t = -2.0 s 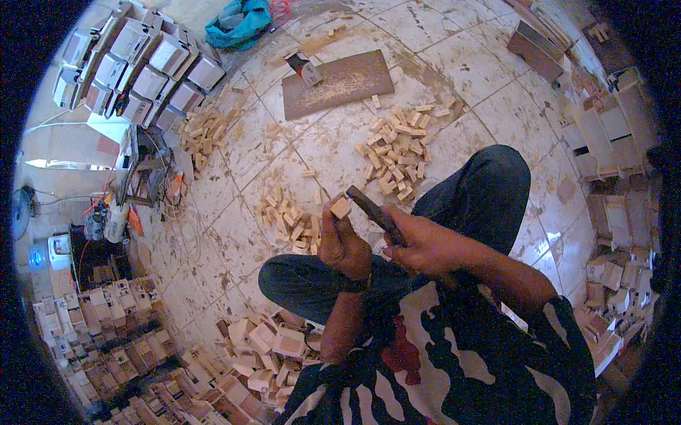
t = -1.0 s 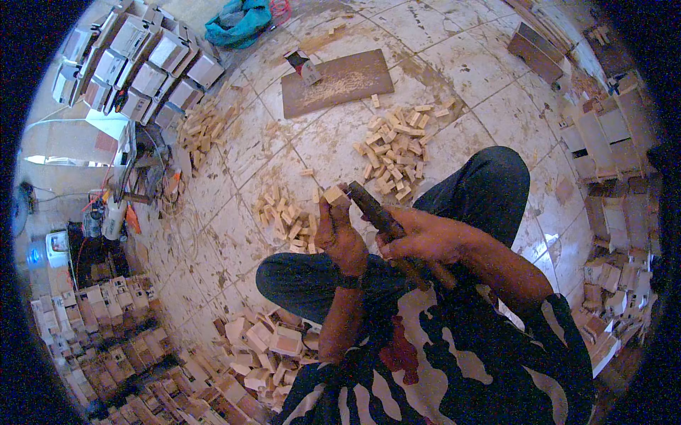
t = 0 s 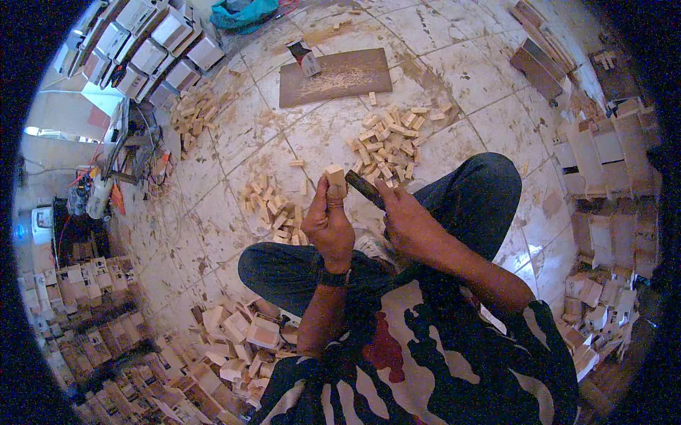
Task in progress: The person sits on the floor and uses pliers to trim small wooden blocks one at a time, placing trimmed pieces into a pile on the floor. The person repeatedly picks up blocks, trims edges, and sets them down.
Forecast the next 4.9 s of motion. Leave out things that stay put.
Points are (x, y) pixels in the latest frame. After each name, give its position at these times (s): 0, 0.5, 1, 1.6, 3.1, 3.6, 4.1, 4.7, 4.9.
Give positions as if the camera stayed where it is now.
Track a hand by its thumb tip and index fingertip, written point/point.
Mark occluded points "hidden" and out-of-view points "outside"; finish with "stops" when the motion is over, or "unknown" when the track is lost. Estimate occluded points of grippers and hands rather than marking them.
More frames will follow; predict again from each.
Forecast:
pliers with brown handles: (379, 199) (380, 183) (389, 181) (374, 203) (376, 200) (367, 210) (369, 209) (371, 212) (373, 213)
small wooden block: (335, 176) (337, 178) (318, 170) (327, 171) (322, 184) (330, 197) (327, 197) (332, 203) (337, 204)
left hand: (334, 188)/(323, 175) (333, 184)/(325, 173) (315, 170)/(310, 160) (327, 184)/(315, 172) (319, 187)/(308, 177) (324, 202)/(314, 190) (325, 199)/(314, 193) (324, 201)/(323, 193) (324, 205)/(325, 199)
right hand: (393, 221)/(382, 184) (394, 196)/(381, 168) (382, 205)/(378, 185) (365, 224)/(366, 211) (372, 227)/(363, 205) (367, 241)/(352, 208) (369, 243)/(353, 212) (373, 245)/(356, 216) (375, 245)/(359, 215)

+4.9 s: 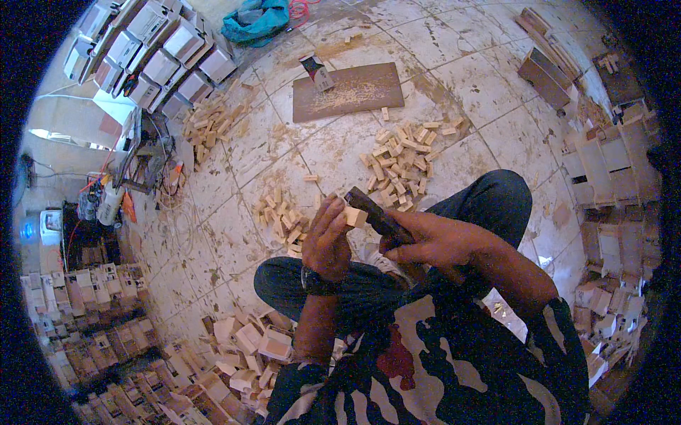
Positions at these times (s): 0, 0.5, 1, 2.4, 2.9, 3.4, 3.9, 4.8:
pliers with brown handles: (388, 226) (392, 207) (397, 201) (382, 253) (382, 247) (389, 227) stops
small wooden block: (354, 217) (343, 194) (344, 199) (341, 257) (343, 249) (335, 211) (333, 210) (342, 211)
left hand: (341, 218)/(343, 213) (357, 198)/(346, 186) (341, 196)/(355, 195) (350, 246)/(338, 236) (354, 242)/(342, 229) (338, 222)/(335, 204) (326, 222)/(331, 201) (350, 221)/(342, 203)
right hand: (391, 257)/(375, 228) (398, 232)/(391, 202) (405, 205)/(393, 185) (390, 286)/(365, 246) (388, 277)/(371, 241) (401, 253)/(389, 216) (393, 259)/(374, 215) (394, 261)/(375, 214)

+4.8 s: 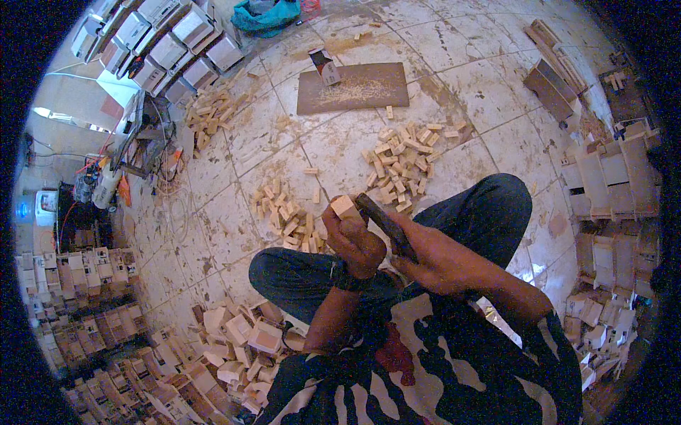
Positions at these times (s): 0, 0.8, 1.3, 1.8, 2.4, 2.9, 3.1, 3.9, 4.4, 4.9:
pliers with brown handles: (394, 231) (398, 232) (400, 219) (414, 207) (394, 219) (392, 221) (393, 218) (425, 187) (469, 161) (464, 159)
small wooden block: (345, 208) (343, 204) (352, 203) (336, 196) (351, 196) (352, 198) (351, 196) (340, 174) (361, 185) (381, 162)
left hand: (353, 219)/(345, 200) (354, 218)/(341, 198) (354, 214)/(345, 198) (328, 197)/(345, 188) (357, 202)/(343, 187) (358, 201)/(347, 187) (359, 200)/(347, 184) (335, 174)/(345, 167) (351, 176)/(364, 180) (373, 161)/(382, 165)
right hand: (396, 260)/(379, 213) (398, 265)/(379, 217) (412, 242)/(392, 201) (413, 231)/(405, 181) (394, 248)/(384, 200) (397, 249)/(383, 206) (405, 246)/(390, 209) (416, 211)/(418, 175) (456, 161)/(456, 144) (451, 163)/(452, 144)

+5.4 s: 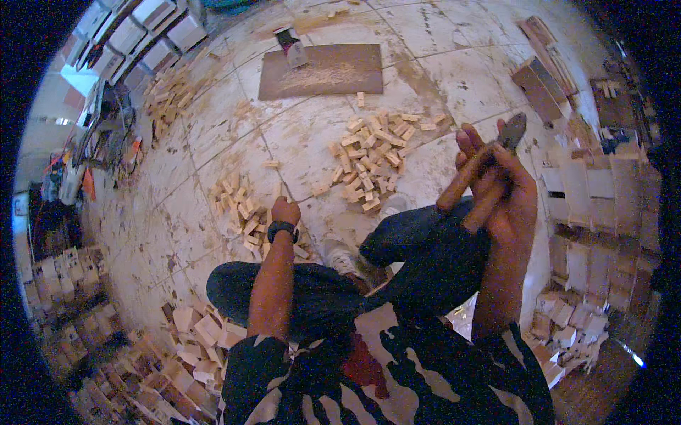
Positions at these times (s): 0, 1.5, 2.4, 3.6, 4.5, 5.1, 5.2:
pliers with brown handles: (492, 165) (463, 160) (365, 249) (364, 239) (356, 250) (357, 246) (357, 244)
small wooden block: hidden (287, 212) (299, 216) (302, 214) (296, 216) (300, 215) (302, 215)
left hand: (295, 203)/(285, 199) (288, 214)/(285, 210) (293, 225)/(305, 202) (315, 226)/(310, 207) (309, 222)/(305, 206) (314, 222)/(312, 209) (315, 222)/(313, 210)
right hand: (493, 152)/(486, 126) (448, 176)/(450, 148) (361, 279)/(354, 246) (365, 268)/(354, 235) (354, 274)/(343, 246) (360, 272)/(347, 246) (361, 271)/(347, 242)

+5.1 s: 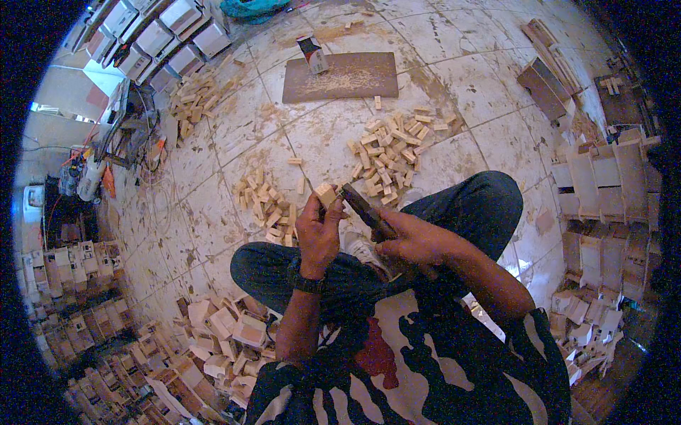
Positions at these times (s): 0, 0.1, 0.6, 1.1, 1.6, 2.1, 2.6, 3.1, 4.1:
left hand: (338, 200)/(336, 190) (339, 200)/(337, 191) (343, 200)/(338, 191) (331, 199)/(332, 191) (333, 200)/(335, 211) (330, 200)/(339, 209) (325, 203)/(338, 218) (322, 203)/(318, 196) (333, 203)/(318, 189)
right hand: (380, 247)/(368, 224) (381, 248)/(369, 222) (387, 244)/(371, 219) (384, 243)/(367, 206) (385, 247)/(375, 211) (384, 252)/(369, 214) (390, 250)/(373, 214) (388, 242)/(378, 204) (382, 242)/(380, 203)

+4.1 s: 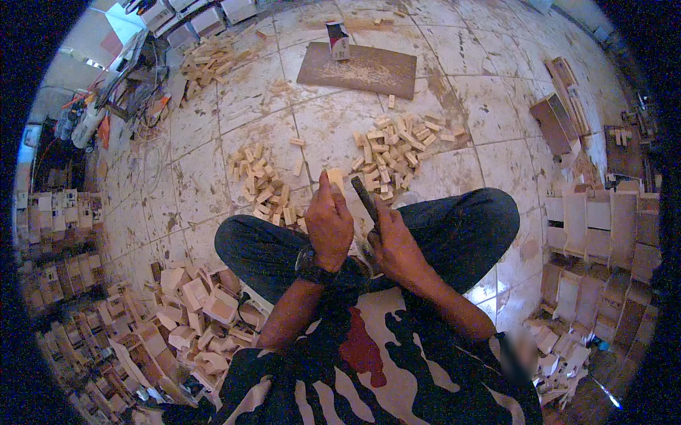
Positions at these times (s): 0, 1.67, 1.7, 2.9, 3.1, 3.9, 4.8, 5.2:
pliers with brown handles: (372, 209) (373, 205) (374, 205) (373, 205) (374, 200) (398, 194) (441, 172) (440, 174)
small wooden block: (336, 181) (335, 195) (335, 196) (342, 200) (343, 194) (331, 186) hidden hidden
left hand: (334, 189)/(322, 172) (320, 192)/(337, 199) (320, 192)/(337, 200) (331, 194)/(342, 203) (345, 201)/(345, 205) (336, 189)/(329, 185) (301, 183)/(290, 177) (272, 180)/(263, 173)
right hand: (375, 238)/(380, 198) (388, 228)/(379, 192) (388, 226)/(379, 190) (391, 225)/(374, 190) (393, 219)/(377, 186) (392, 211)/(400, 177) (427, 185)/(432, 166) (424, 189)/(429, 173)

